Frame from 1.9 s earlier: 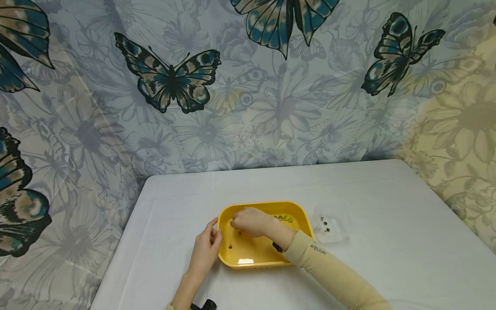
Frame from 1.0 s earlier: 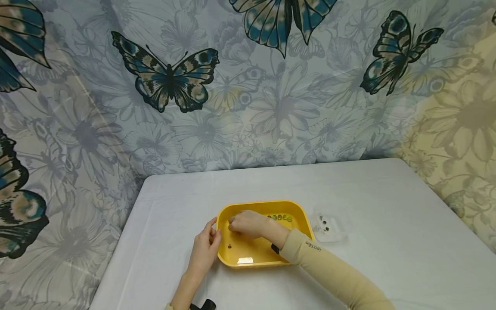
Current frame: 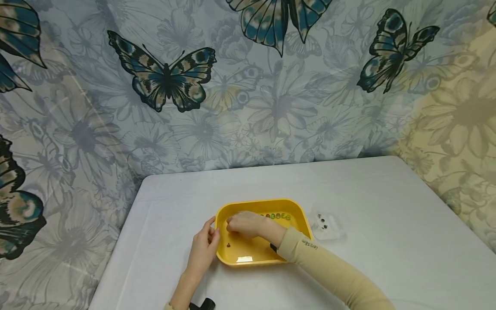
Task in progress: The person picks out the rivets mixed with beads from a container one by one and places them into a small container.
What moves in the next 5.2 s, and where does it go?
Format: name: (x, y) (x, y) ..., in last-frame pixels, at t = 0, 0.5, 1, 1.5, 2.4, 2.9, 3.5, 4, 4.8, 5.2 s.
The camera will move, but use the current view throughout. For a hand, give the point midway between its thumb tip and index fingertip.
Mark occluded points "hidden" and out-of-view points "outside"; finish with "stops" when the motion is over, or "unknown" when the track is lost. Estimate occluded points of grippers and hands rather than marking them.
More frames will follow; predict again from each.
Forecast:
right hand: (240, 234) (241, 233) (241, 233) (243, 229) (244, 227) (248, 225) (257, 220) (266, 217) (284, 208) (292, 207)

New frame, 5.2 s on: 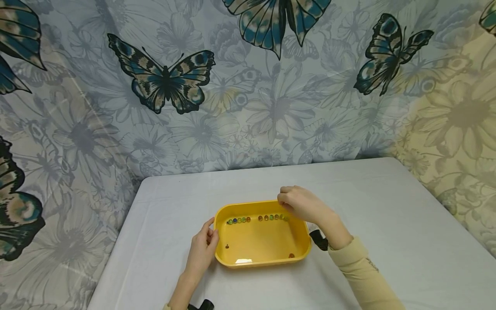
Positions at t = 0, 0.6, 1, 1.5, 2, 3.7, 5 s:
right hand: (290, 207) (300, 209) (307, 212) (315, 214) (323, 216) (319, 212) (294, 214)

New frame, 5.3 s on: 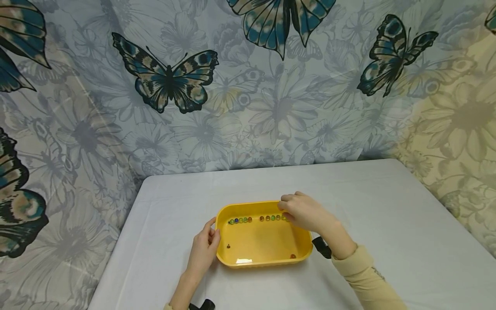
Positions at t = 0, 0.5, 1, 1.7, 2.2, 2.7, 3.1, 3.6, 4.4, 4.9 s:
right hand: (292, 216) (282, 218) (270, 220) (256, 227) (251, 229) (246, 231) (243, 234) (240, 238) (235, 243) (234, 247)

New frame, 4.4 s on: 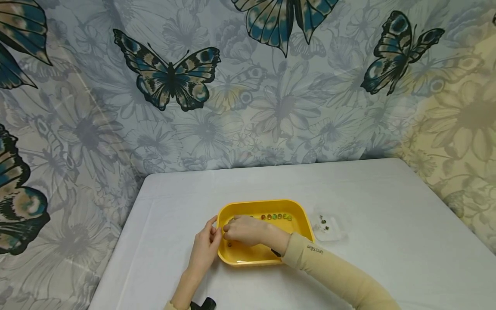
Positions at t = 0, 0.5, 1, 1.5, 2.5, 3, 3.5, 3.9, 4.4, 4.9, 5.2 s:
right hand: (236, 242) (235, 246) (235, 247) (235, 247) (235, 248) (238, 247) (239, 245) (240, 239) (242, 235) (244, 233) (245, 232)

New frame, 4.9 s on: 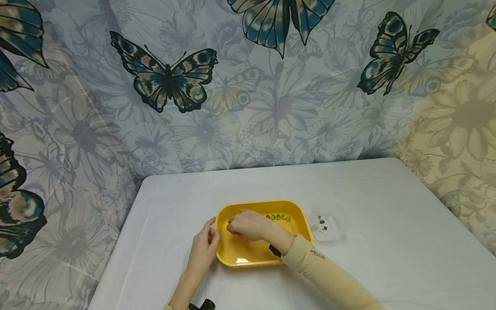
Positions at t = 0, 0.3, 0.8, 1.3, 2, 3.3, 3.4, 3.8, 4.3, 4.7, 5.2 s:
right hand: (242, 234) (244, 232) (247, 229) (255, 226) (265, 224) (285, 217) (287, 217) (297, 215) (304, 216) (311, 215) (319, 217)

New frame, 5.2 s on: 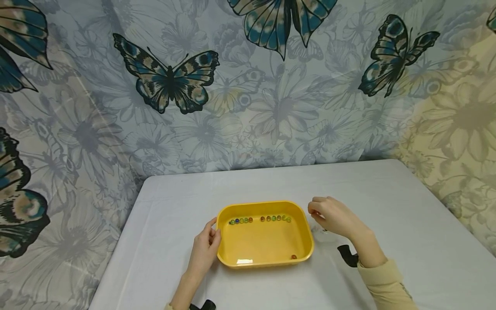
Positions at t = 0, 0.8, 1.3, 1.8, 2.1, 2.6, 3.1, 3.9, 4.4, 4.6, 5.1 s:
right hand: (320, 218) (331, 220) (331, 220) (327, 218) (322, 216) (312, 213) (304, 211) (289, 214) (279, 216) (275, 217) (268, 218)

